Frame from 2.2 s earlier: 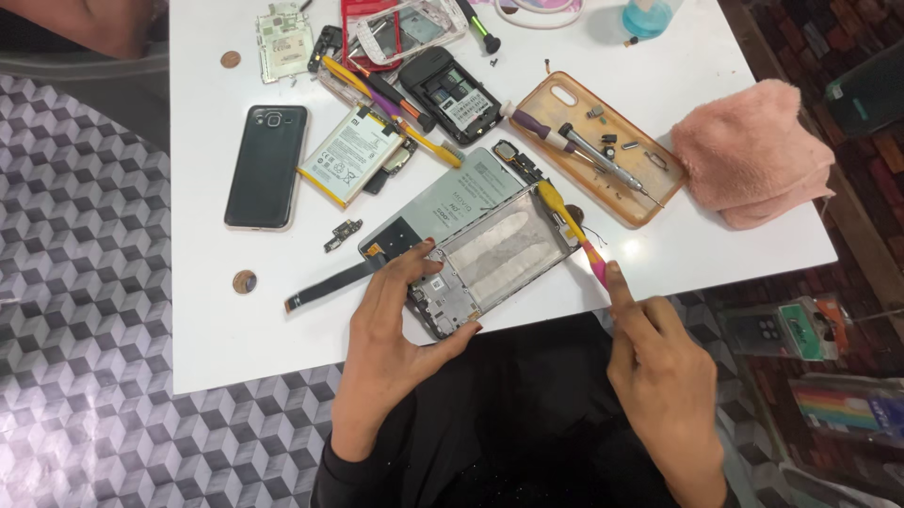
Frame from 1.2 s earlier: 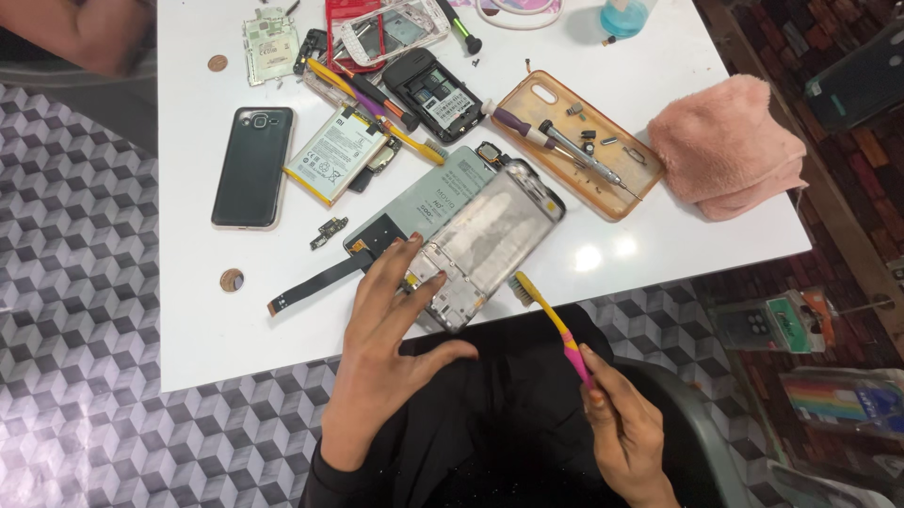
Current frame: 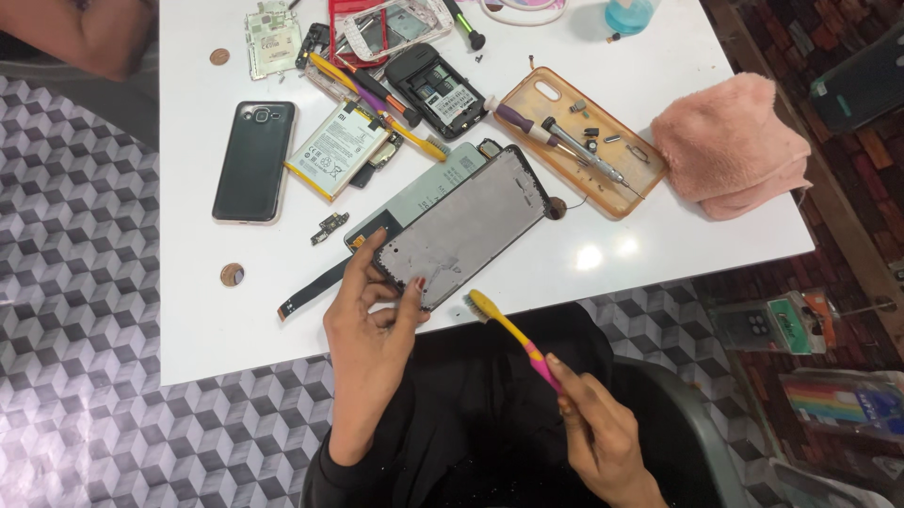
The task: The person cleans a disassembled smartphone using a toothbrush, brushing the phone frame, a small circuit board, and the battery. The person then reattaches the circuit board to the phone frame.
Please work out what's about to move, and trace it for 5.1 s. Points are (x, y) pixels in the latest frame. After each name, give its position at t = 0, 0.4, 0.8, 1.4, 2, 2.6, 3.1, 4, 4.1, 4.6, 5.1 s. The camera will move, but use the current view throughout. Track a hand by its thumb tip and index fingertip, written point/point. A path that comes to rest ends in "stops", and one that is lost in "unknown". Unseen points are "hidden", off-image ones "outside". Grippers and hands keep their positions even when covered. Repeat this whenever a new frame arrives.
yellow and pink toothbrush: (533, 351) (525, 344) (499, 340) (569, 303) (665, 313) (662, 319) (633, 334) (598, 315) (591, 315) (555, 329) (576, 312)
grey metal phone frame: (462, 229) (466, 232) (470, 236) (471, 234) (397, 240) (369, 238) (359, 238) stops
small black circuit board with speaker: (493, 150) (493, 150) (493, 150) (493, 150) (493, 150) (493, 150) (512, 155) (522, 163) (510, 208) (491, 252) (495, 259)
left hand: (416, 284)/(379, 228) (433, 297)/(390, 228) (422, 288)/(398, 237) (421, 292)/(399, 242) (313, 297)/(309, 284) (339, 318)/(342, 268) (480, 154)/(491, 145) (506, 187)/(509, 171) (498, 227)/(505, 211) (482, 274)/(491, 247) (479, 278)/(492, 250)
right hand: (556, 396)/(554, 359) (551, 389)/(548, 352) (539, 377)/(522, 345) (603, 366)/(592, 317) (660, 365)/(678, 329) (663, 371)/(678, 336) (656, 384)/(666, 345) (600, 362)/(617, 325) (598, 361)/(612, 328) (574, 369)/(570, 337) (599, 359)/(594, 324)

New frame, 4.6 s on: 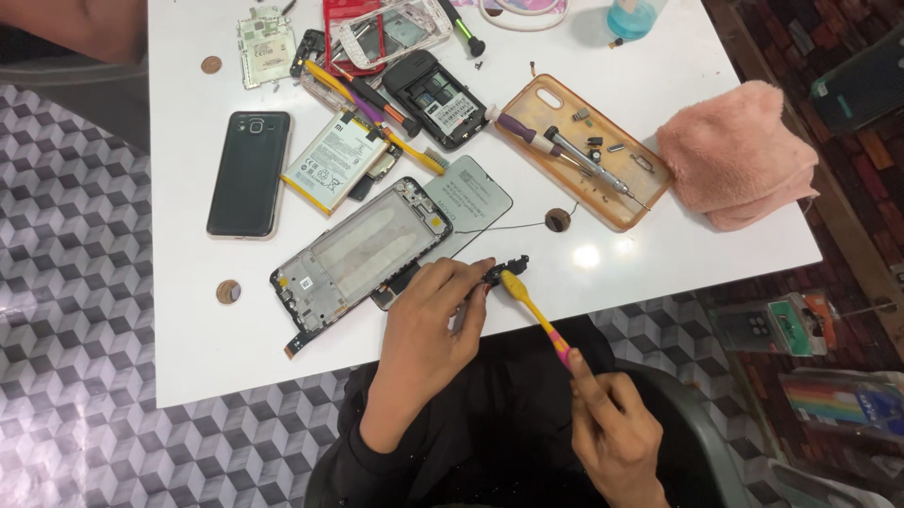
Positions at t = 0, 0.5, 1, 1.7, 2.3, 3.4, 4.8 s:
yellow and pink toothbrush: (558, 340) (579, 323) (566, 330) (561, 342) (569, 332) (558, 336) (576, 328)
small black circuit board with speaker: (496, 274) (500, 279) (502, 279) (505, 280) (502, 278) (505, 285) (511, 286)
left hand: (484, 289)/(494, 261) (481, 292)/(495, 263) (490, 294)/(498, 268) (491, 297)/(492, 275) (488, 295)/(491, 275) (481, 292)/(493, 275) (500, 303)/(493, 273)
right hand: (576, 380)/(574, 350) (602, 370)/(598, 337) (595, 374)/(593, 367) (590, 380)/(581, 362) (597, 374)/(588, 370) (588, 381)/(575, 359) (606, 379)/(594, 352)

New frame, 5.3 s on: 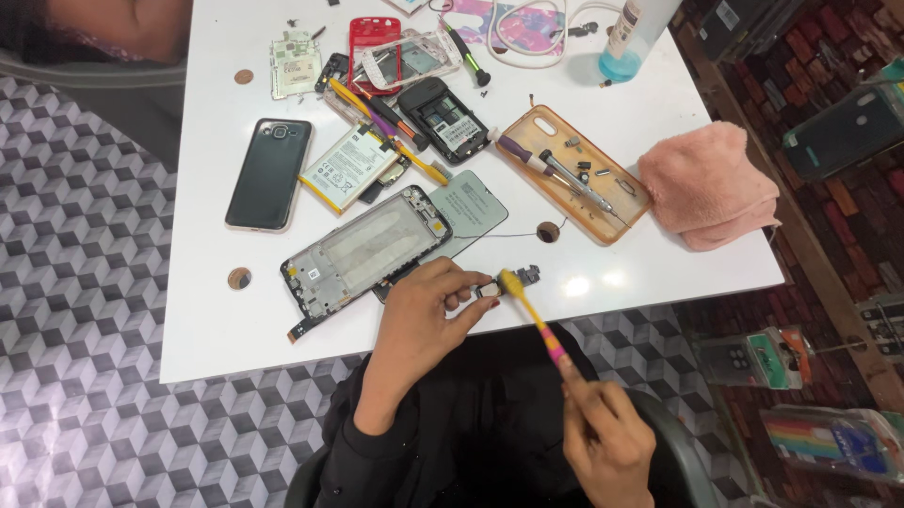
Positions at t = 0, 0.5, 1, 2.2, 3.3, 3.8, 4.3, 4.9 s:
yellow and pink toothbrush: (548, 337) (553, 338) (569, 332) (548, 340) (540, 338) (546, 344) (537, 338) (549, 326)
left hand: (493, 303)/(489, 281) (488, 297)/(487, 278) (489, 300)/(488, 280) (489, 299)/(478, 291) (485, 300)/(475, 295) (487, 301)/(476, 296) (488, 303)/(477, 295) (484, 296)/(474, 287)
right hand: (571, 387)/(569, 359) (578, 385)/(575, 358) (585, 387)/(584, 354) (558, 389)/(561, 368) (546, 385)/(551, 367) (555, 398)/(559, 378) (540, 388)/(545, 369) (570, 366)/(569, 364)

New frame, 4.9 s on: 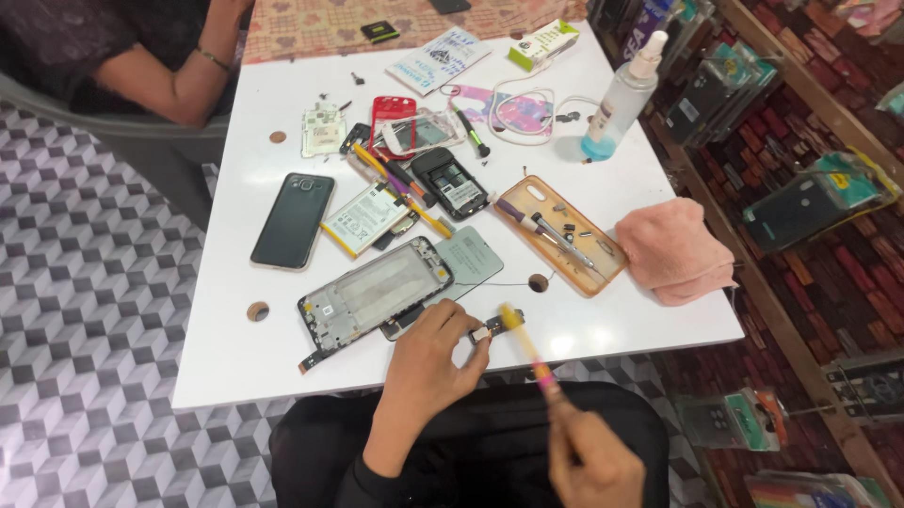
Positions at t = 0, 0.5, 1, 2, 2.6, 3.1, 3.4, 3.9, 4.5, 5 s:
yellow and pink toothbrush: (541, 371) (530, 377) (538, 379) (565, 367) (539, 384) (556, 371) (558, 376) (548, 382) (551, 382) (560, 375)
small black circuit board with speaker: (496, 326) (495, 327) (495, 330) (499, 330) (496, 327) (496, 327) (496, 329) (497, 331) (515, 322) (513, 318)
right hand: (559, 410)/(558, 407) (554, 417)/(550, 405) (557, 413)/(558, 398) (581, 413)/(579, 390) (558, 421)/(557, 405) (574, 415)/(574, 388) (574, 420)/(575, 395) (571, 425)/(568, 403) (568, 423)/(572, 396) (573, 418)/(575, 397)

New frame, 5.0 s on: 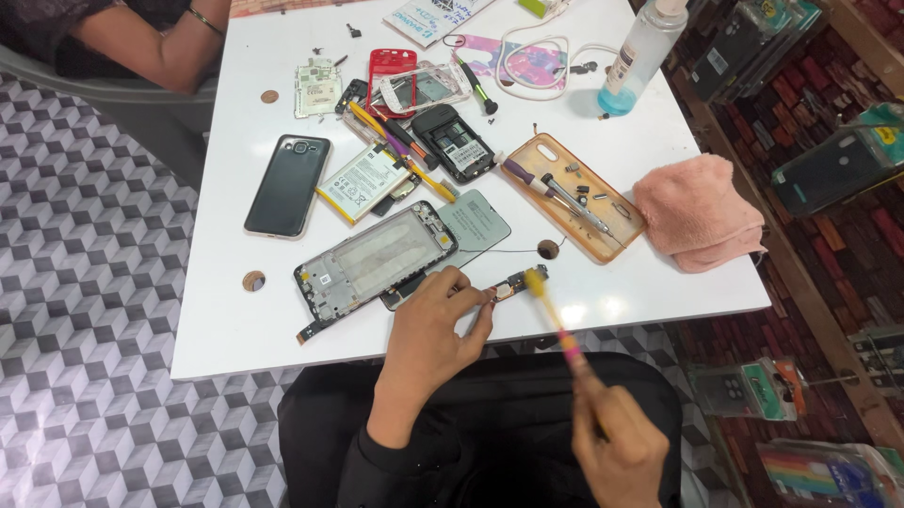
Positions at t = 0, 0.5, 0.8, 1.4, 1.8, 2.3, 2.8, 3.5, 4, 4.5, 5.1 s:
yellow and pink toothbrush: (568, 340) (579, 346) (562, 356) (538, 349) (559, 338) (537, 348) (567, 331) (553, 341) (547, 342) (537, 350) (531, 342)
small black circuit board with speaker: (517, 282) (514, 290) (496, 286) (498, 282) stops
left hand: (489, 306)/(485, 301) (490, 303)/(479, 298) (477, 290)/(474, 281) (484, 301)/(482, 286) (485, 300)/(485, 289) (485, 300)/(481, 284) (487, 301)/(480, 283) (486, 298)/(482, 283) (486, 302)/(480, 284) (479, 312)/(476, 288) (481, 310)/(473, 289)
right hand: (581, 384)/(583, 363) (591, 395)/(604, 364) (578, 401)/(591, 368) (559, 390)/(558, 358) (573, 378)/(574, 344) (563, 381)/(564, 349) (578, 376)/(579, 343) (570, 385)/(572, 347) (563, 385)/(565, 350) (558, 393)/(559, 358) (555, 379)/(548, 349)

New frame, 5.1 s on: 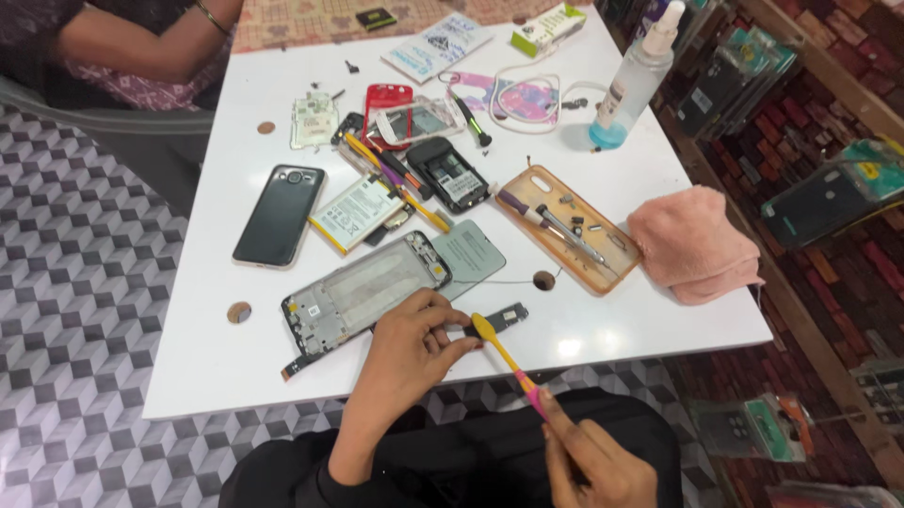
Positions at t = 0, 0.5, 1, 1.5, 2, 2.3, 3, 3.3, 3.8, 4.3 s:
yellow and pink toothbrush: (525, 381) (576, 353) (577, 306) (574, 319) (576, 314) (584, 317) (577, 314) (579, 318) (572, 324) (545, 324)
left hand: (474, 347)/(466, 325) (475, 343)/(463, 326) (478, 335)/(469, 319) (475, 334)/(468, 316) (473, 335)/(466, 317) (472, 332)/(467, 315) (469, 333)/(472, 314) (473, 334)/(472, 317) (465, 338)/(477, 304) (447, 315)/(464, 291)
right hand: (551, 421)/(544, 389) (597, 378)/(594, 350) (596, 327)/(603, 305) (594, 330)/(598, 315) (595, 325)/(601, 311) (602, 326)/(605, 312) (603, 323)/(603, 311) (602, 327)/(604, 313) (595, 335)/(596, 321) (568, 332)/(570, 324)

